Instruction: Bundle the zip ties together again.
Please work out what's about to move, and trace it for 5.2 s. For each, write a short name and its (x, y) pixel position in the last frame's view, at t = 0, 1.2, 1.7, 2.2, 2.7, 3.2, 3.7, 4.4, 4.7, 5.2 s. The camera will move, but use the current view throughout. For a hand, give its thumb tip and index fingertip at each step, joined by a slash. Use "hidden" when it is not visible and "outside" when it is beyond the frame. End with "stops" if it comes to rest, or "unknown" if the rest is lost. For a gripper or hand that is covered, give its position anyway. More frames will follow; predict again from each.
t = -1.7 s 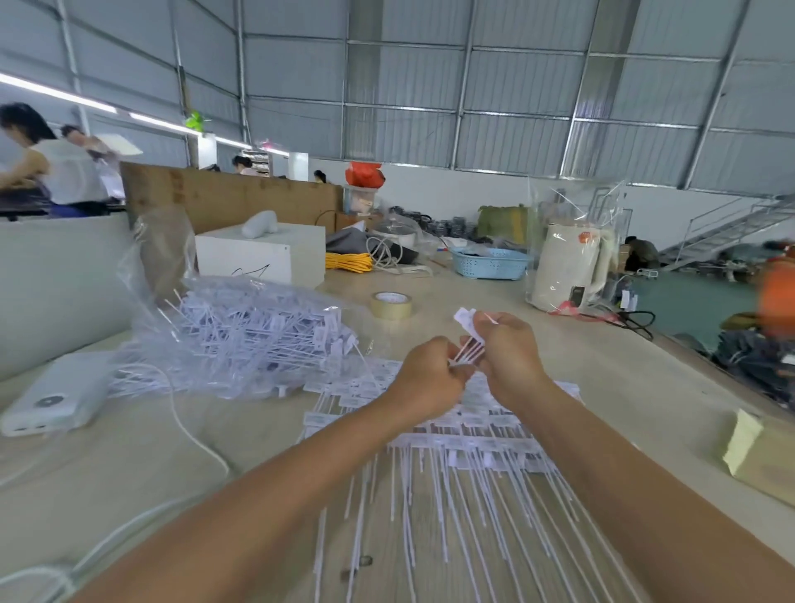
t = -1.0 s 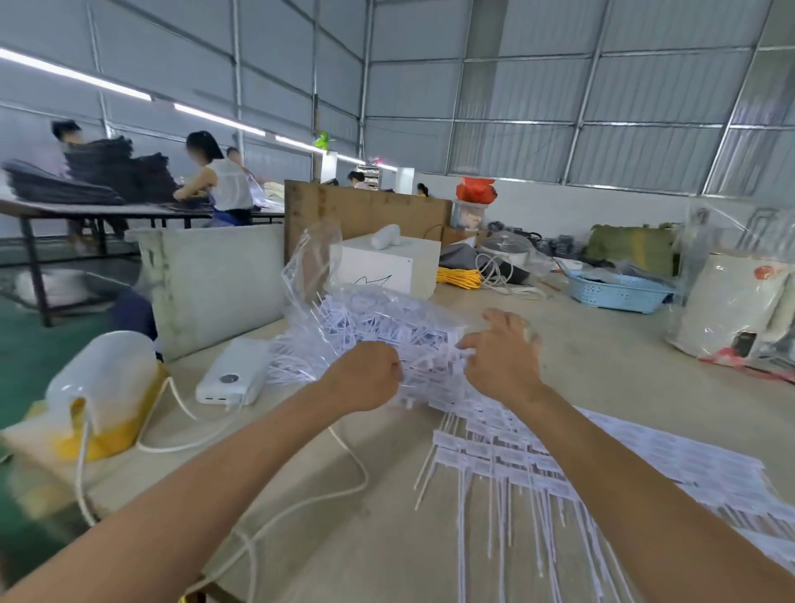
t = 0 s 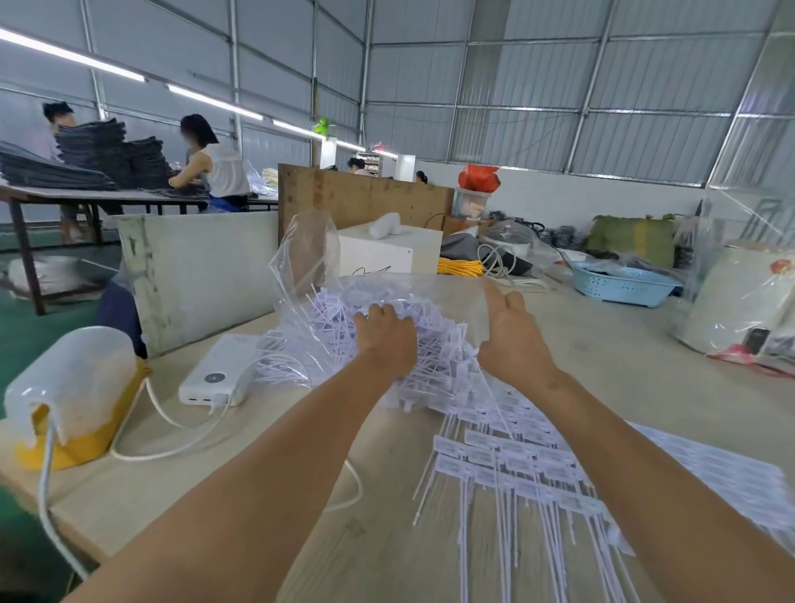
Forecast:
clear plastic bag of zip ties: (366, 333) (386, 346) stops
bundle of white zip ties: hidden (644, 493) (670, 445) (663, 492) (622, 457) (621, 451) (641, 463) (630, 465) (637, 457) (647, 456)
left hand: (394, 348)/(398, 321) (625, 477)/(598, 469) (683, 421)/(667, 422) (661, 469)/(635, 495) (608, 444)/(598, 452) (616, 438)/(602, 457) (627, 453)/(621, 463) (616, 449)/(612, 461) (634, 438)/(612, 464) (624, 440)/(613, 456)
right hand: (489, 348)/(483, 276) (721, 495)/(706, 481) (731, 469)/(720, 479) (665, 482)/(656, 485) (621, 448)/(630, 465) (669, 430)/(671, 436) (632, 434)/(629, 439) (634, 446)/(635, 464) (645, 443)/(647, 458) (644, 445)/(647, 463)

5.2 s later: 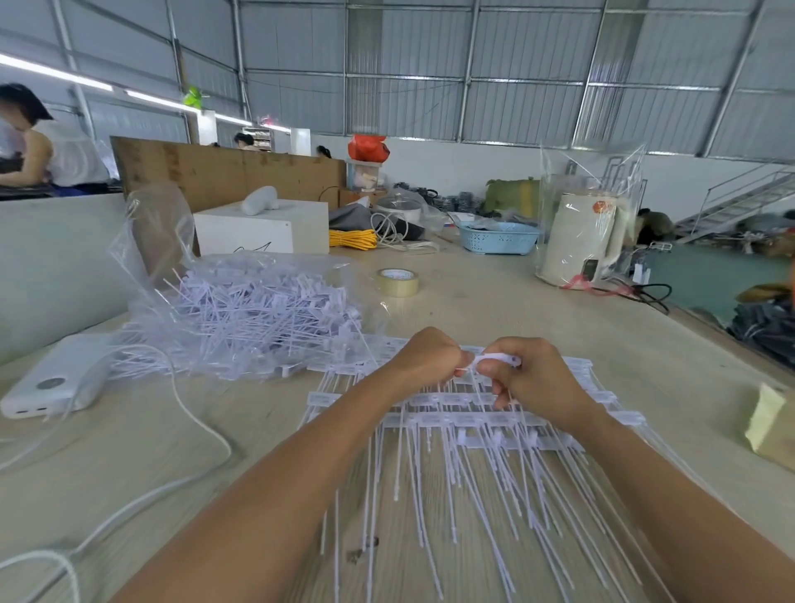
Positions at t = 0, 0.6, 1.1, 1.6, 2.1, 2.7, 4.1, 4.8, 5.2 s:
bundle of white zip ties: (484, 368) (571, 393) (505, 377) (490, 365) (486, 369) (589, 370) (479, 367) (490, 372) (493, 375)
left hand: (469, 360)/(456, 373) (451, 392)/(435, 393) (455, 374)/(463, 393) (472, 365)/(458, 376) (465, 364)/(453, 387) (444, 373)/(465, 388) (469, 348)/(462, 366) (471, 335)/(469, 366) (486, 331)/(490, 372)
right hand: (483, 360)/(485, 374) (551, 374)/(562, 392) (485, 351)/(487, 358) (476, 351)/(472, 358) (476, 362)/(478, 370) (566, 329)/(576, 334) (474, 364)/(480, 365) (485, 352)/(485, 357) (480, 351)/(478, 358)

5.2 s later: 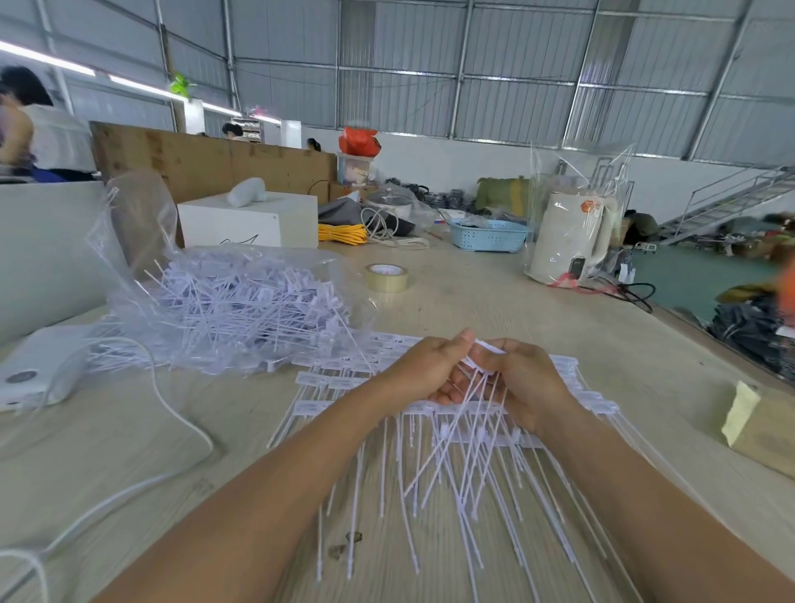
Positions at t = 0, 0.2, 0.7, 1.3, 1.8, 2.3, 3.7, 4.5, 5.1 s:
bundle of white zip ties: (479, 370) (493, 367) (493, 349) (364, 342) (269, 308) hidden hidden hidden hidden
bundle of white zip ties: (441, 409) (441, 409) (441, 409) (441, 409) (441, 409) (441, 409) (441, 409) (498, 403) (530, 365)
left hand: (473, 327)/(476, 367) (500, 362)/(484, 360) (483, 361)/(483, 363) (327, 337)/(357, 337) (260, 302)/(268, 309) (308, 301)/(284, 284) (311, 326)/(315, 310) (455, 391)/(437, 395) (489, 368)/(487, 356)
right hand: (467, 347)/(465, 353) (486, 331)/(484, 335) (492, 351)/(485, 326) (401, 300)/(407, 274) (355, 303)/(363, 283) (373, 319)/(371, 281) (384, 329)/(378, 274) (572, 382)/(564, 378) (623, 392)/(605, 380)

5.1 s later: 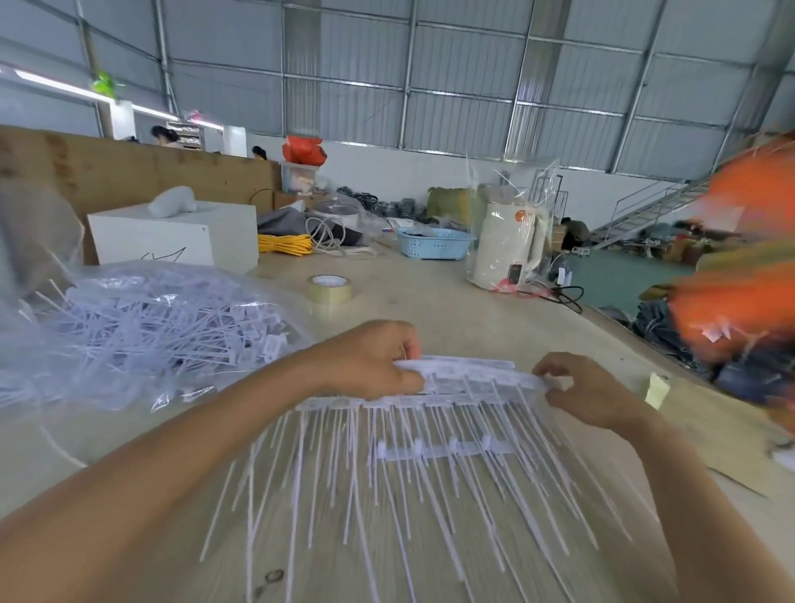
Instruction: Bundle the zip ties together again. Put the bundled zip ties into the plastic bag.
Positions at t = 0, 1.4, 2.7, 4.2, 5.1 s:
bundle of white zip ties: (453, 375) (480, 388) (467, 381) (437, 384) (432, 375)
left hand: (420, 379)/(417, 368) (474, 371)/(455, 394) (465, 393)/(464, 367) (447, 365)/(442, 382) (426, 368)/(408, 382)
right hand: (550, 393)/(533, 382) (482, 387)/(485, 392) (468, 372)/(468, 380) (520, 343)/(514, 345) (438, 361)/(433, 360)

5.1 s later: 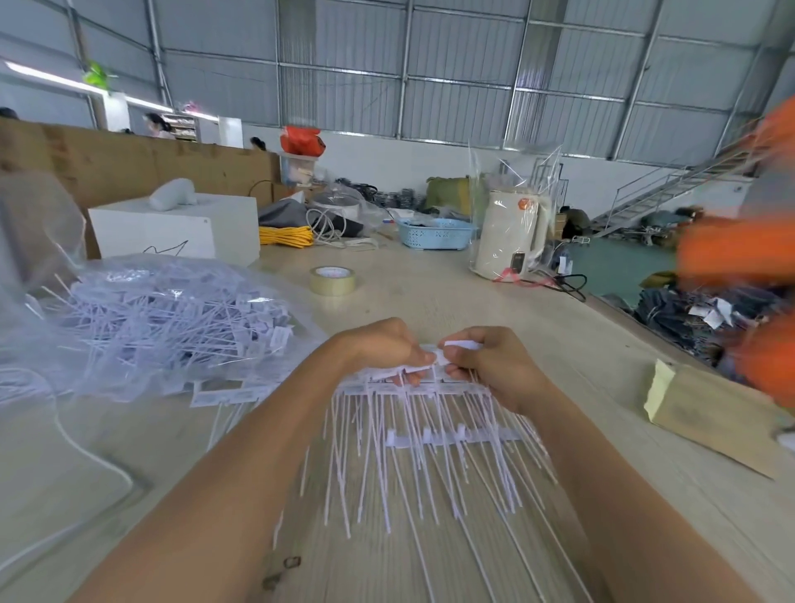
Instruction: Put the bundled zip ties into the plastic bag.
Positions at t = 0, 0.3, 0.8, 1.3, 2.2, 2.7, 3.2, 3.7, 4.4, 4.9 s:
bundle of white zip ties: (443, 363) (443, 364) (501, 352) (440, 377) (443, 368) (497, 352) (483, 366) (450, 369) (465, 365) (462, 362)
left hand: (435, 357)/(417, 371) (427, 360)/(416, 363) (422, 354)/(411, 364) (420, 390)/(416, 390) (414, 370)/(413, 385) (411, 358)/(405, 378) (411, 383)/(415, 384) (425, 375)/(418, 375) (423, 356)/(413, 369) (416, 352)/(405, 350)
right hand: (447, 350)/(441, 349) (445, 362)/(448, 361) (483, 332)/(487, 334) (430, 371)/(437, 381) (434, 368)/(439, 368) (484, 334)/(487, 331) (467, 349)/(465, 348) (436, 360)/(445, 363) (441, 361)/(454, 365) (441, 354)/(448, 356)

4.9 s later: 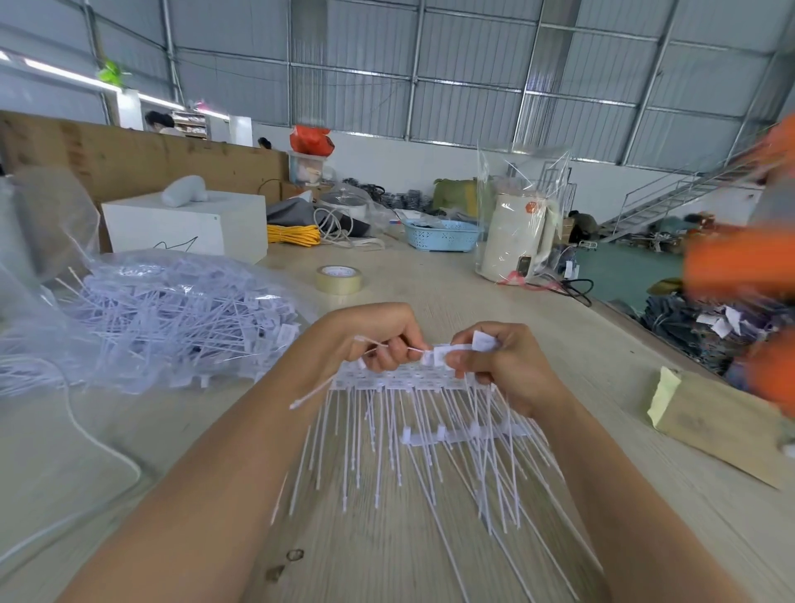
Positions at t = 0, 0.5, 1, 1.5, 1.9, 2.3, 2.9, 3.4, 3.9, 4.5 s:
bundle of white zip ties: (466, 363) (503, 353) (480, 367) (450, 329) (252, 332) (208, 322) hidden hidden hidden hidden
strip of white zip ties: hidden hidden hidden hidden hidden hidden hidden hidden (417, 391) (436, 360)
left hand: (420, 352)/(410, 350) (432, 368)/(413, 381) (502, 388)/(491, 397) (448, 349)/(445, 361) (243, 337)/(255, 349) (186, 323)/(193, 343) (220, 316)/(220, 296) (304, 330)/(298, 331) (401, 386)/(387, 376) (436, 348)/(428, 361)
right hand: (446, 355)/(452, 357) (483, 321)/(473, 318) (474, 326)/(477, 331) (440, 285)/(453, 298) (252, 278)/(284, 263) (296, 320)/(296, 280) (302, 308)/(306, 228) (328, 312)/(323, 267) (453, 378)/(449, 368) (442, 350)/(442, 360)

